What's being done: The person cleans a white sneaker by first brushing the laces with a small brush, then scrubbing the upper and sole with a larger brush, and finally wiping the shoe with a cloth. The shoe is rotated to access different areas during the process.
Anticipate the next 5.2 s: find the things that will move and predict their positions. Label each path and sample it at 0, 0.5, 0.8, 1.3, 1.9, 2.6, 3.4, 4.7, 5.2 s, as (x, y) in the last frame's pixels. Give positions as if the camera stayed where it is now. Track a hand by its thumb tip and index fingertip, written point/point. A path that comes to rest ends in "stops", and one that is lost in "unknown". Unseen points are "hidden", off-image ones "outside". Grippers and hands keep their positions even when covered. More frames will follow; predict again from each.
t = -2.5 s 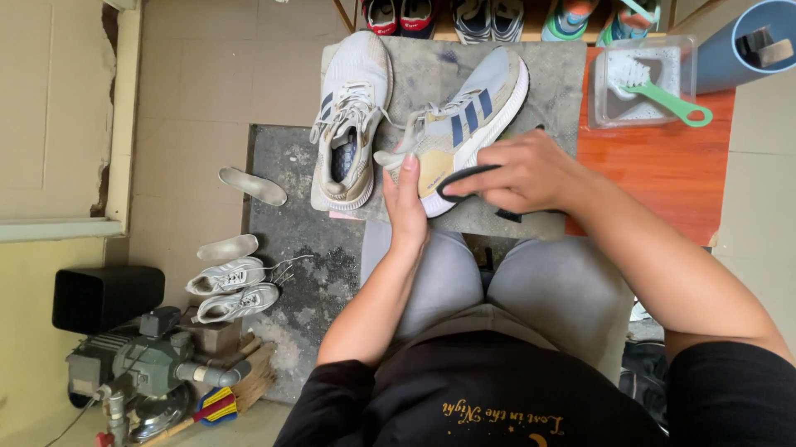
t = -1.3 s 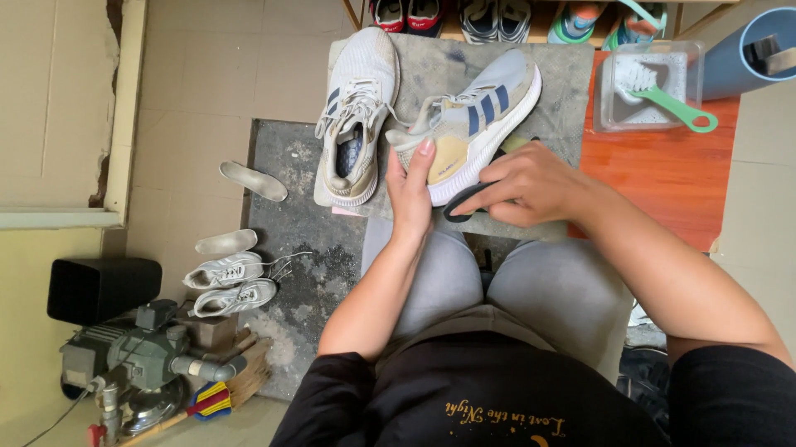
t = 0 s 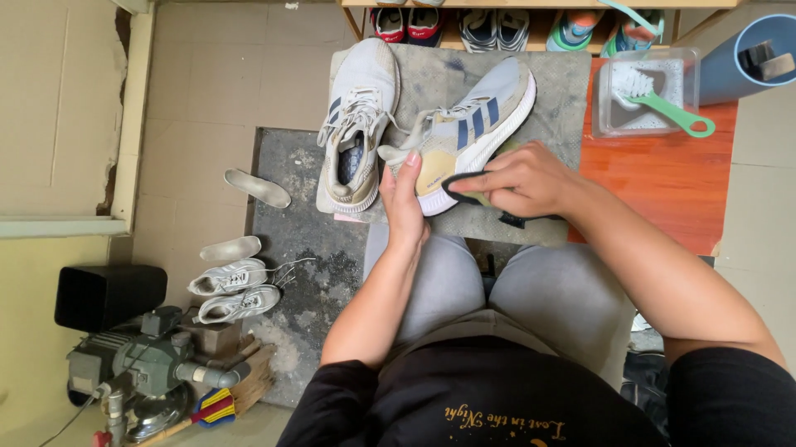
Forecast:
white sneaker with navy stripes: (466, 132) (458, 126) (453, 130) (441, 129) (445, 133) (443, 130) (462, 124) (480, 153) (486, 150)
olive and black cloth: (473, 185) (504, 178) (503, 151) (512, 173) (495, 153) (496, 152) (549, 141) (534, 152) (539, 152)
left hand: (417, 150)/(416, 141) (403, 152)/(407, 144) (393, 150)/(404, 152) (385, 157)/(407, 168) (393, 156)/(405, 163) (407, 160)/(405, 173) (447, 183)/(409, 151) (476, 239)/(482, 202) (487, 214)/(455, 158)
right hand: (497, 184)/(453, 186) (501, 152)/(467, 130) (495, 174)/(455, 163) (510, 139)/(479, 120) (494, 169)/(465, 161) (490, 168)/(464, 155) (585, 89)/(598, 47) (528, 81)/(525, 54) (531, 79)/(523, 59)

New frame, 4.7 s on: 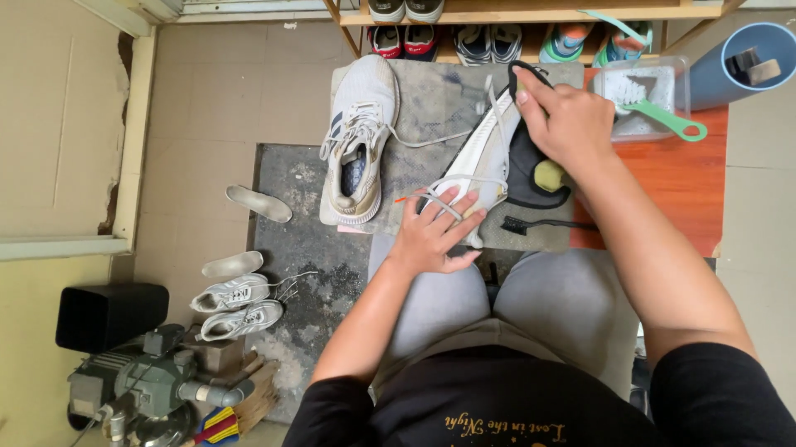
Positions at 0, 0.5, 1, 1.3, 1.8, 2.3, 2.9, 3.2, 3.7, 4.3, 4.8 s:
white sneaker with navy stripes: (480, 164) (486, 161) (484, 145) (453, 116) (467, 125) (451, 91) (461, 96) (451, 87) (458, 95) (446, 98) (425, 106)
olive and black cloth: (532, 161) (537, 162) (537, 148) (533, 151) (511, 123) (487, 140) (513, 96) (495, 102) (478, 126) (500, 169) (503, 165)
left hand: (480, 247)/(484, 212) (489, 223)/(456, 170) (477, 219)/(444, 162) (431, 184)/(413, 148) (439, 204)/(426, 154) (429, 175)/(423, 141) (417, 174)/(426, 144) (408, 161)/(430, 144) (415, 150)/(442, 133) (403, 137)/(424, 131) (409, 150)/(431, 136)
right hand: (524, 95)/(519, 69) (526, 93)/(518, 74) (560, 54)/(557, 50) (537, 82)/(545, 36) (509, 57)/(511, 8) (495, 149)/(502, 93) (507, 99)/(543, 52) (489, 113)/(491, 82) (488, 131)/(484, 130) (451, 212)/(449, 198) (476, 202)/(462, 187)

